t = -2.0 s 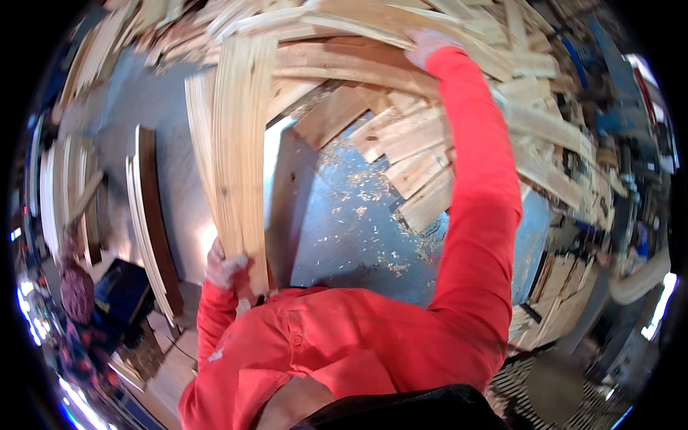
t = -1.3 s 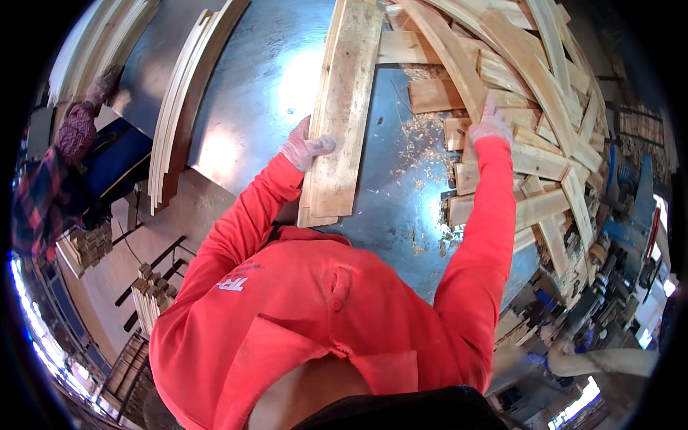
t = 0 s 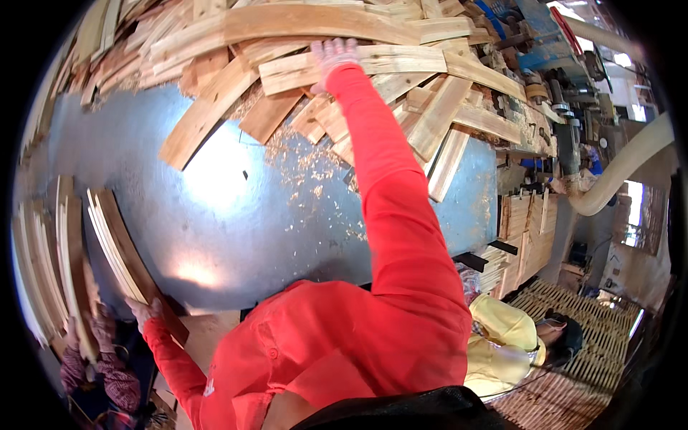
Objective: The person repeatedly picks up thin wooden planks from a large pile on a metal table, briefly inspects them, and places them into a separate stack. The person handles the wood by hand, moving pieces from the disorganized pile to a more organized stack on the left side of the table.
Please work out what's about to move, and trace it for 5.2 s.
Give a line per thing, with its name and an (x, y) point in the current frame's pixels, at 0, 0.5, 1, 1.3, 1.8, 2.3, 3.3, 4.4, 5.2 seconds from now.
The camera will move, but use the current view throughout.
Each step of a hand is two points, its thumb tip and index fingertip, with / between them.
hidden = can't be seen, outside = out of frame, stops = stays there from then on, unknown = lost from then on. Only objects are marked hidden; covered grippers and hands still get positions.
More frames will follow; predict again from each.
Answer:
bundle of pale wooden planks: (131, 258) (148, 254) (148, 254) (148, 254) hidden hidden hidden hidden hidden
pale knotted wooden plank: (353, 64) (302, 120) (168, 180) (125, 235) (168, 230) (151, 178) (138, 222) (108, 248) (104, 247)
orange-tan wooden plank: (296, 24) (296, 24) (210, 76) (231, 119) (176, 189) (171, 174) (180, 188) (159, 209) (124, 237)
long tan wooden plank: hidden hidden (266, 51) (266, 51) (266, 51) (194, 180) (191, 180) (167, 204) (126, 236)
golden knotted wooden plank: hidden hidden (325, 126) (325, 126) (325, 126) (325, 126) (236, 171) (155, 211) (128, 236)
whitish wooden plank: hidden hidden hidden hidden (388, 61) (388, 61) (388, 61) (161, 205) (124, 240)
left hand: (152, 297)/(125, 294) (272, 234)/(263, 219) (241, 294)/(235, 292) (224, 262)/(221, 250) (225, 232)/(224, 223) (223, 226)/(227, 214) (209, 246)/(178, 236) (193, 266)/(156, 263) (168, 302)/(135, 295)
right hand: (318, 82)/(321, 41) (282, 113)/(278, 95) (277, 98)/(277, 68) (301, 147)/(296, 135) (232, 214)/(228, 179) (216, 222)/(218, 179) (245, 207)/(265, 187) (192, 223)/(201, 203) (172, 289)/(181, 271)

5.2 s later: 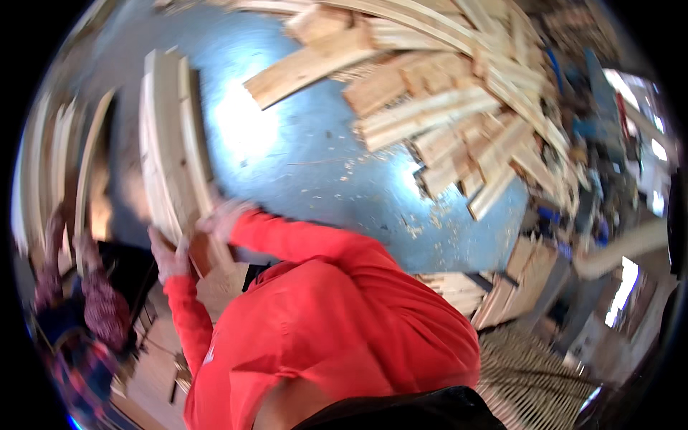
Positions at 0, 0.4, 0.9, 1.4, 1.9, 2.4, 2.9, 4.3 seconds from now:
pale knotted wooden plank: (159, 150) (151, 155) (269, 112) (269, 112) hidden hidden hidden hidden
orange-tan wooden plank: (166, 150) (152, 158) hidden hidden hidden hidden hidden hidden
golden knotted wooden plank: (177, 150) (166, 159) hidden hidden hidden hidden hidden hidden
whitish wooden plank: (193, 150) (179, 158) hidden hidden hidden hidden hidden hidden
yellowish wooden plank: hidden hidden (439, 167) (408, 187) (352, 137) (309, 122) (283, 177) (306, 150)
wide pale wooden plank: hidden hidden hidden (491, 147) (479, 155) (440, 220) (328, 94) (315, 149)
left hand: (192, 236)/(154, 218) (168, 251)/(134, 234) (359, 148)/(375, 158) (360, 227)/(356, 219) (289, 222)/(285, 205) (288, 191)/(278, 181) (320, 234)/(320, 208) (319, 151)/(294, 132)
right hand: (204, 223)/(217, 207) (443, 106)/(472, 103) (396, 189)/(398, 178) (457, 116)/(486, 109) (424, 168)/(469, 167) (426, 254)/(415, 224) (328, 200)/(321, 159) (307, 93)/(311, 94)

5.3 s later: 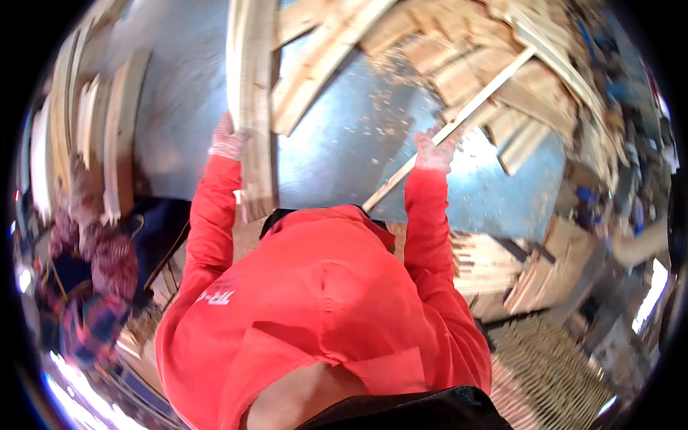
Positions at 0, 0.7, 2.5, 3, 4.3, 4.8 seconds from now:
yellowish wooden plank: (242, 102) (200, 89) (154, 136) (154, 136) hidden hidden
wide pale wooden plank: (256, 107) (211, 87) (162, 135) (162, 135) hidden hidden
narrow pale wooden plank: (451, 127) (211, 85) hidden hidden hidden hidden
streaked wooden plank: (323, 59) (312, 59) (170, 136) (170, 136) hidden hidden
bundle of pale wooden planks: hidden hidden (329, 49) (286, 64) (178, 120) (180, 132)
orange-tan wooden plank: hidden hidden (425, 24) (358, 36) (186, 115) (189, 120)
grainy tan wooden plank: hidden hidden hidden hidden (348, 33) (286, 72)
left hand: (246, 128)/(238, 106) (215, 152)/(189, 138) (282, 92)/(279, 88) (282, 110)/(258, 103) (190, 169)/(159, 161) (280, 133)/(276, 116)
right hand: (421, 121)/(445, 116) (288, 81)/(303, 73) (310, 48)/(315, 47) (333, 63)/(368, 46) (351, 25)/(329, 14) (397, 86)/(378, 35)

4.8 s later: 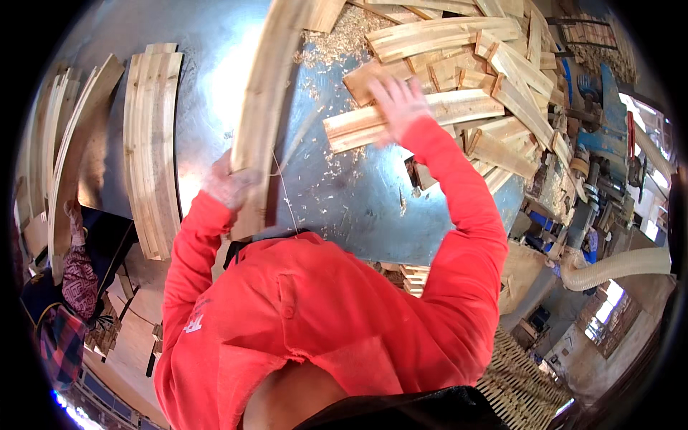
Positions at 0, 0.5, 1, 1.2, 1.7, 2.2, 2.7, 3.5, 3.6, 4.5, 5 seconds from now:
grainy tan wooden plank: (267, 107) (200, 101) (201, 103) (198, 108) (200, 103) (201, 144) (183, 150) (100, 149) (98, 164) hidden hidden
striped pale wooden plank: (414, 116) (358, 26) (335, 39) (379, 37) (411, 105) hidden hidden hidden hidden hidden hidden
golden knotted wooden plank: hidden hidden outside outside outside (116, 89) (194, 162) (95, 153) (89, 172) (98, 157) (98, 157)
pale knotted wooden plank: hidden hidden hidden hidden hidden (386, 51) (299, 80) (275, 58) (258, 74) (164, 148) (165, 153)
light tan wooden plank: hidden hidden hidden hidden hidden hidden hidden hidden hidden (352, 132) (322, 94)
left hand: (255, 176)/(251, 153) (197, 188)/(181, 173) (199, 185)/(189, 168) (198, 189)/(189, 172) (197, 190)/(188, 177) (191, 196)/(188, 183) (211, 198)/(205, 185) (110, 185)/(93, 186) (119, 179)/(95, 183) (173, 192)/(134, 177) (291, 148)/(283, 138)
right hand: (377, 137)/(369, 81) (327, 22)/outside (318, 26)/(367, 1) (353, 39)/(394, 31) outside (200, 40)/(184, 23) (312, 101)/(304, 50) (316, 111)/(326, 95) (286, 122)/(294, 123) (307, 125)/(321, 87) (429, 70)/(471, 102)

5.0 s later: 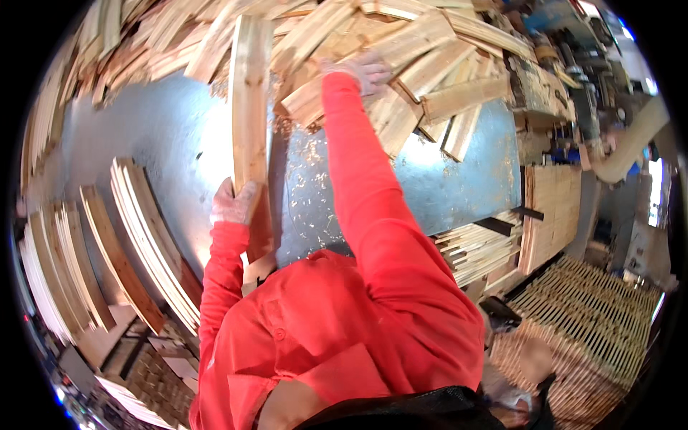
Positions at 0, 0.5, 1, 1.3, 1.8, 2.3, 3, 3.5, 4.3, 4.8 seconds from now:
light tan wooden plank: (251, 129) (252, 150) (219, 144) (231, 164) (165, 199) (151, 212) hidden hidden hidden hidden
wide tan wooden plank: (371, 64) (263, 149) (232, 141) (238, 164) (170, 196) (155, 210) hidden hidden hidden hidden
long pale wooden plank: hidden (371, 72) (283, 121) (244, 160) (170, 194) (155, 207) hidden hidden hidden hidden
orange-tan wooden plank: hidden hidden hidden hidden hidden (284, 129) (246, 155) (250, 138) (159, 209) (175, 233)
dark-knotted wooden plank: hidden hidden hidden hidden hidden hidden (383, 97) (239, 163) (168, 208) (182, 226)
tan wooden plank: hidden hidden hidden hidden hidden hidden hidden hidden (185, 126) (172, 232)
left hand: (250, 185)/(241, 180) (262, 172)/(259, 170) (241, 185)/(233, 182) (246, 199)/(240, 189) (200, 252)/(174, 252) (203, 222)/(182, 223) (267, 217)/(266, 211) (255, 216)/(251, 208) (205, 261)/(188, 270) (182, 274)/(186, 270)
right hand: (323, 53)/(381, 53) (273, 150)/(295, 122) (265, 152)/(296, 116) (303, 99)/(303, 90) (384, 18)/(400, 11) (283, 191)/(270, 176) (363, 100)/(399, 89) (368, 41)/(387, 2) (216, 137)/(199, 98) (197, 202)/(191, 160)

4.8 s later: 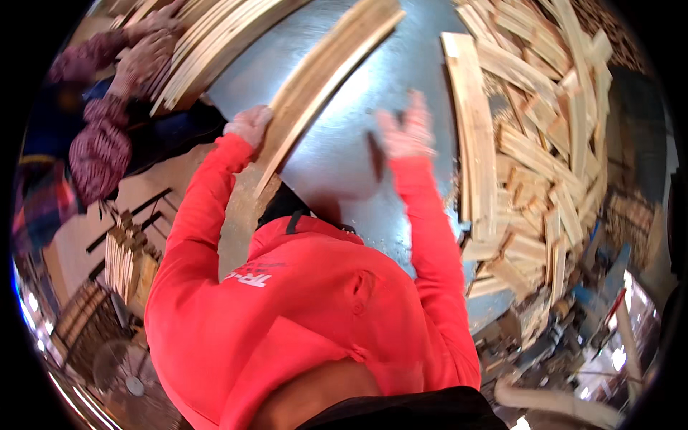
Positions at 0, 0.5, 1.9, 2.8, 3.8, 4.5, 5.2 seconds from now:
orange-tan wooden plank: (317, 84) (329, 101) hidden hidden hidden hidden hidden
tan wooden plank: (328, 86) (362, 81) (331, 118) (432, 86) hidden hidden hidden
pinkish pale wooden plank: (473, 129) (473, 129) (372, 137) (432, 92) hidden hidden hidden
long pale wooden plank: hidden hidden hidden hidden (578, 189) (554, 187) (433, 79)
wide pale wooden plank: hidden hidden hidden (558, 271) (559, 269) (543, 275) (440, 89)
left hand: (268, 109)/(268, 109) (289, 88)/(291, 33) (327, 119)/(307, 91) (476, 143)/(494, 115) (557, 173)/(564, 169) (537, 188)/(537, 174) (370, 168)/(366, 136)
right hand: (384, 116)/(421, 95) (368, 141)/(376, 78) (372, 113)/(368, 115) (504, 273)/(493, 297) (560, 242)/(559, 257) (520, 261)/(526, 270) (549, 196)/(551, 225)

